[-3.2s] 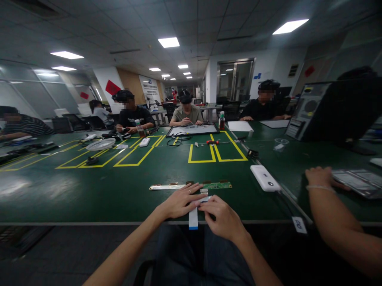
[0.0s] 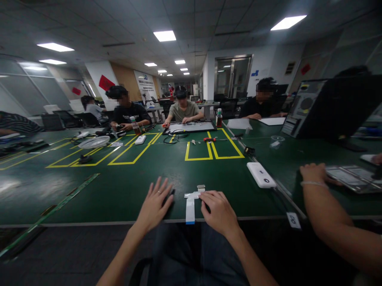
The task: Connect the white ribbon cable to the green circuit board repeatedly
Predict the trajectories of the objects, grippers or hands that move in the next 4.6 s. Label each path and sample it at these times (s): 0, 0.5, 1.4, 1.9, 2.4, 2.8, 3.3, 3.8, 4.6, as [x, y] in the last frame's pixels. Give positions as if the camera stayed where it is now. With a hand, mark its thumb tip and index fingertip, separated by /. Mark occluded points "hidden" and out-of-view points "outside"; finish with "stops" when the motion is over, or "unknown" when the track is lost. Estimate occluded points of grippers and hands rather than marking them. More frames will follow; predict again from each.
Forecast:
long green circuit board: [60, 206] [56, 207] [160, 180] [187, 183] [188, 182] [188, 182] [188, 183] stops
left hand: [169, 196]/[172, 183] [87, 197]/[69, 194] [172, 186]/[169, 177] [198, 194]/[196, 180] [200, 198]/[200, 183] [199, 196]/[201, 184] [198, 194]/[202, 184] [198, 194]/[201, 184] [203, 203]/[209, 188]
right hand: [204, 202]/[197, 196] [204, 202]/[196, 195] [204, 204]/[197, 188] [202, 204]/[197, 190] [204, 201]/[199, 191] [204, 199]/[200, 189] [204, 200]/[200, 189] [205, 199]/[200, 187] [207, 204]/[203, 206]

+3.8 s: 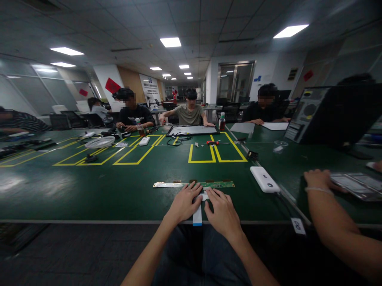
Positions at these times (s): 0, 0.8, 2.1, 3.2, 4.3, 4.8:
long green circuit board: [194, 184] [197, 184] [72, 200] [73, 197] [73, 197] [76, 195]
white ribbon cable: [198, 207] [200, 206] [92, 196] [125, 194] [195, 204] [196, 203]
left hand: [202, 197]/[205, 186] [207, 205]/[213, 191] [94, 193]/[88, 192] [138, 201]/[140, 189] [111, 192]/[97, 189] [99, 191]/[83, 189]
right hand: [209, 202]/[204, 190] [211, 206]/[207, 209] [211, 206]/[209, 209] [211, 206]/[209, 208] [210, 205]/[202, 197] [210, 205]/[202, 197]

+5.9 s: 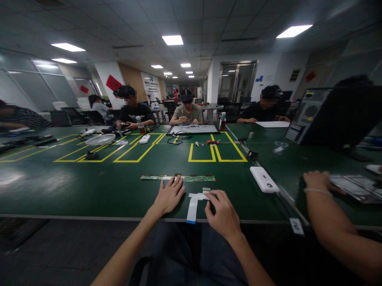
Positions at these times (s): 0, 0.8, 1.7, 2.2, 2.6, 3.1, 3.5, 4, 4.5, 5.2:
long green circuit board: [178, 178] [191, 182] stops
left hand: [185, 189]/[184, 178] [199, 198]/[198, 183] [199, 201]/[203, 188] [198, 198]/[203, 187] [198, 198]/[203, 188] [199, 201]/[203, 187] stops

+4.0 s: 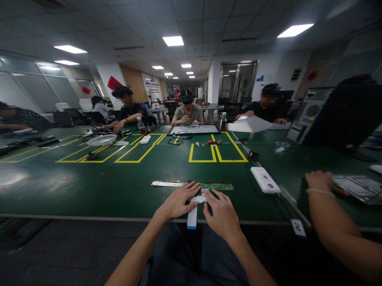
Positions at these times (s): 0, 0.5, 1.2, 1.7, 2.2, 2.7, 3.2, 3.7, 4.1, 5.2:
long green circuit board: [192, 185] [193, 185] [192, 185] [191, 185] [192, 185] [192, 185] [193, 185] [180, 184] [115, 192] [74, 201]
white ribbon cable: [194, 208] [194, 208] [194, 207] [194, 207] [195, 208] [194, 208] [195, 208] [193, 201] [139, 186] [109, 189]
left hand: [199, 204]/[203, 187] [199, 206]/[203, 188] [199, 203]/[203, 187] [199, 202]/[203, 188] [200, 202]/[204, 187] [200, 203]/[203, 187] [201, 208]/[208, 195] [196, 197]/[200, 187] [140, 183]/[140, 177] [107, 188]/[103, 184]
right hand: [207, 204]/[203, 193] [207, 204]/[203, 193] [207, 204]/[203, 192] [209, 205]/[202, 195] [209, 203]/[203, 194] [209, 203]/[203, 193] [214, 203]/[207, 204] stops

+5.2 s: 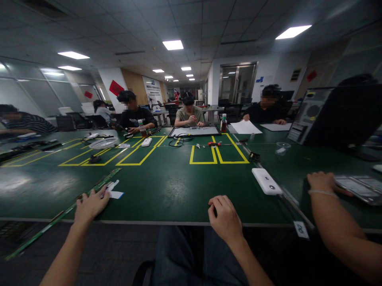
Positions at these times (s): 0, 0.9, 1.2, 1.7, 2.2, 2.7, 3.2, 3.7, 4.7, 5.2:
long green circuit board: [76, 204] [74, 204] [74, 204] [74, 204] [79, 203] [156, 183] [192, 187] stops
white ribbon cable: [111, 191] [176, 204] [195, 209] [196, 208] [195, 208] [197, 208] [197, 214] stops
left hand: [109, 191]/[105, 187] [175, 200]/[183, 195] [194, 204]/[203, 197] [153, 189]/[149, 177] [101, 192]/[88, 196] [169, 188]/[164, 177] [201, 198]/[202, 184] [200, 203]/[204, 190] stops
right hand: [215, 206]/[209, 207] [214, 206]/[205, 199] [211, 207]/[201, 197] [210, 207]/[201, 200] [210, 207]/[201, 200] [208, 208]/[202, 192] [209, 208]/[202, 198] stops

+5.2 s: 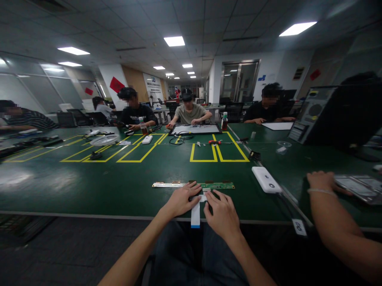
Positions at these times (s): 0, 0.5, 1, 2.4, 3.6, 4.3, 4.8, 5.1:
long green circuit board: [193, 185] [194, 185] [194, 184] [81, 196] [76, 197] stops
white ribbon cable: [196, 208] [197, 207] [197, 207] [108, 188] hidden [202, 208] stops
left hand: [201, 198]/[204, 188] [201, 197]/[205, 187] [204, 202]/[211, 194] [106, 181]/[101, 178] unknown
right hand: [208, 203]/[204, 193] [210, 203]/[204, 191] [213, 203]/[206, 202] [213, 204]/[207, 202] [214, 204]/[207, 200] [210, 208]/[203, 194] stops

